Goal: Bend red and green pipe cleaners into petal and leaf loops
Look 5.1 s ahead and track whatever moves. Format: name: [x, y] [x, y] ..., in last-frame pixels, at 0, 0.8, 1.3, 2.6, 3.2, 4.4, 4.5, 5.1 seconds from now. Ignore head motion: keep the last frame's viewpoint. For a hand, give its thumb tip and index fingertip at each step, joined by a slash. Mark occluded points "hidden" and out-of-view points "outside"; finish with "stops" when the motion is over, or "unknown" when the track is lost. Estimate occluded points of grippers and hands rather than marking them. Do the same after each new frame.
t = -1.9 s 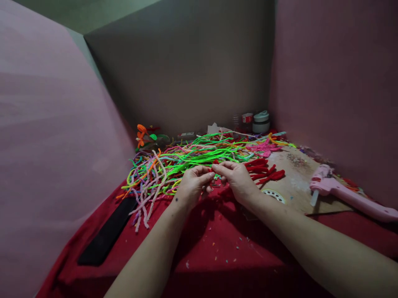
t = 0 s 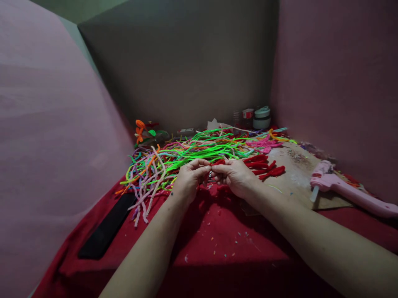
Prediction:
red pipe cleaner: [217, 164] [216, 163] [218, 162] [216, 166] [222, 161] [238, 191] stops
left hand: [212, 168]/[209, 166] [210, 166]/[212, 173] [215, 171]/[210, 178] [212, 168]/[212, 180] [214, 169]/[215, 177] [214, 182]/[218, 183] [207, 177]/[212, 175] [187, 161]/[189, 163]
right hand: [211, 168]/[213, 170] [214, 169]/[213, 171] [217, 168]/[219, 172] [216, 158]/[221, 171] [224, 148]/[223, 155] [202, 186]/[198, 190] [200, 188]/[195, 188] [191, 208]/[197, 216]

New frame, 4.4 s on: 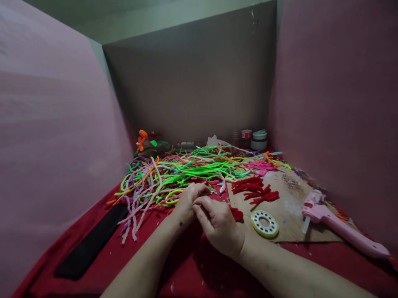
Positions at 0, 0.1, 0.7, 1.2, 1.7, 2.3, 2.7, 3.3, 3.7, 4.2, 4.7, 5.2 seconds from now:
red pipe cleaner: hidden hidden hidden hidden hidden hidden hidden [148, 171] [129, 146] [170, 156] [202, 187] [197, 193]
left hand: [210, 202]/[214, 202] [203, 194]/[208, 193] [185, 176]/[187, 178] [177, 191]/[178, 196] [179, 183]/[179, 185] [166, 183]/[168, 185] unknown
right hand: [197, 207]/[193, 210] [196, 209]/[190, 207] [184, 229]/[190, 238] [187, 229]/[192, 240] [188, 226]/[196, 236] [187, 226]/[195, 237] [187, 225]/[193, 237] [186, 226]/[193, 238] [187, 224]/[193, 236] [191, 210]/[190, 215] [203, 184]/[207, 195] [200, 200]/[204, 208]

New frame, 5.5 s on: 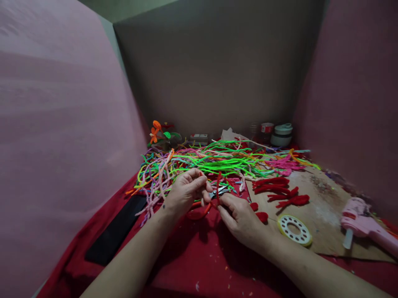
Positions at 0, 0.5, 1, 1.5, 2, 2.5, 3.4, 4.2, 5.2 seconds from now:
red pipe cleaner: [216, 194] [214, 197] [213, 198] [211, 196] [212, 189] [209, 188] [213, 190] [216, 191] [218, 190]
left hand: [207, 176]/[204, 181] [206, 174]/[204, 178] [209, 178]/[207, 185] [206, 175]/[208, 180] [221, 190]/[219, 192] [218, 188]/[215, 194] [220, 188]/[212, 195] [219, 188]/[214, 196] [218, 192]/[218, 190]
right hand: [220, 206]/[224, 214] [220, 209]/[226, 217] [217, 203]/[217, 205] [217, 201]/[221, 203] [219, 197]/[221, 198] [216, 199]/[219, 208] [216, 201]/[217, 210] [221, 199]/[220, 205] [222, 199]/[223, 205]

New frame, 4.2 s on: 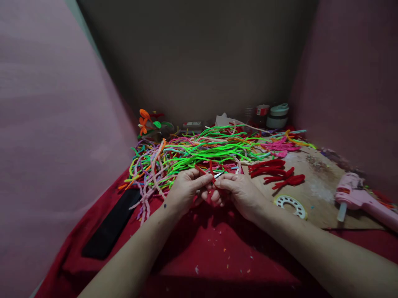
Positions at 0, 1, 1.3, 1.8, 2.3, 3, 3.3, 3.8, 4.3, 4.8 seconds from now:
left hand: [213, 175]/[209, 184] [212, 179]/[213, 177] [212, 183]/[215, 179] [212, 191]/[210, 196] [211, 183]/[210, 188] [214, 185]/[211, 192] [208, 179]/[206, 185] [209, 186]/[209, 191] [210, 182]/[212, 187] [215, 187]/[212, 186]
right hand: [216, 186]/[215, 192] [216, 186]/[218, 192] [217, 187]/[218, 193] [216, 194]/[220, 202] [219, 185]/[217, 194] [217, 193]/[221, 204] [215, 186]/[221, 198] [216, 185]/[211, 186] [216, 189]/[219, 196] [215, 193]/[218, 197]

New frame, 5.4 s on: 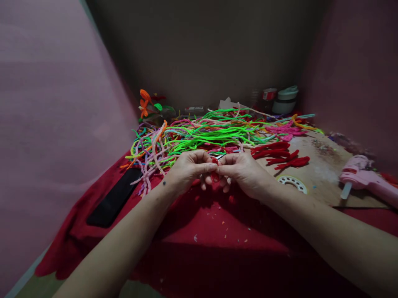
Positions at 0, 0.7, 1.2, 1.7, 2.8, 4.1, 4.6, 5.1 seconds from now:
red pipe cleaner: [215, 168] [215, 170] [215, 170] [215, 164] [217, 161] [221, 161] [221, 163] [220, 166]
left hand: [218, 167]/[212, 167] [219, 166]/[213, 168] [220, 166]/[212, 167] [217, 164]/[214, 165] [218, 165]/[215, 164] [219, 166]/[218, 169] [217, 169]/[218, 171] [221, 169]/[219, 176]

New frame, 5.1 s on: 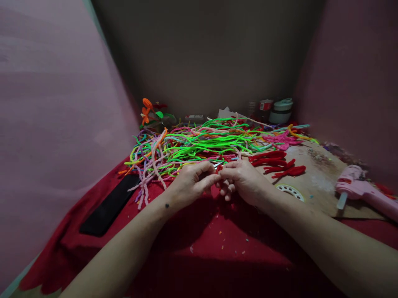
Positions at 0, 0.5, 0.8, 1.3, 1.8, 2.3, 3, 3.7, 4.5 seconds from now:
red pipe cleaner: [219, 174] [217, 182] [216, 179] [216, 175] [216, 175] [217, 173] [215, 164] [213, 169] [218, 166]
left hand: [219, 177]/[218, 184] [218, 176]/[210, 180] [216, 179]/[209, 176] [219, 182]/[219, 180] [216, 187]/[214, 184] [215, 175]/[215, 179] [219, 173]/[215, 171] [216, 179]/[215, 174] [221, 174]/[218, 174]
right hand: [218, 179]/[220, 182] [211, 179]/[218, 184] [213, 176]/[217, 183] [217, 171]/[221, 178] [218, 170]/[224, 176] [216, 166]/[220, 175] [221, 167]/[224, 167] [221, 172]/[220, 177] [217, 168]/[219, 168]

